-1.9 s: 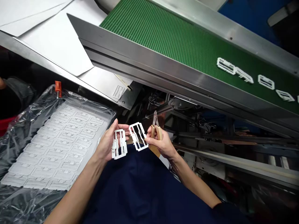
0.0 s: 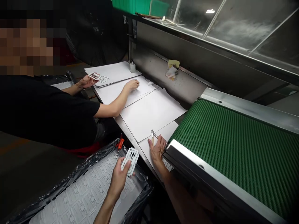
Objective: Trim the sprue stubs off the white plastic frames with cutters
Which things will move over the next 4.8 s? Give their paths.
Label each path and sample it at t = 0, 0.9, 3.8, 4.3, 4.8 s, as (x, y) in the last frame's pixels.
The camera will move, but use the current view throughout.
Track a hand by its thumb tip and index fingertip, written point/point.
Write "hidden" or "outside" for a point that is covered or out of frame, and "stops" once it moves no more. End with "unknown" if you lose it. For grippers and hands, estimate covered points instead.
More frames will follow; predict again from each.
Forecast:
white plastic frame: (129, 162) (133, 112) hidden hidden hidden
white plastic frame: (131, 160) (133, 111) hidden hidden hidden
left hand: (132, 160)/(131, 159) (114, 156)/(113, 152) unknown

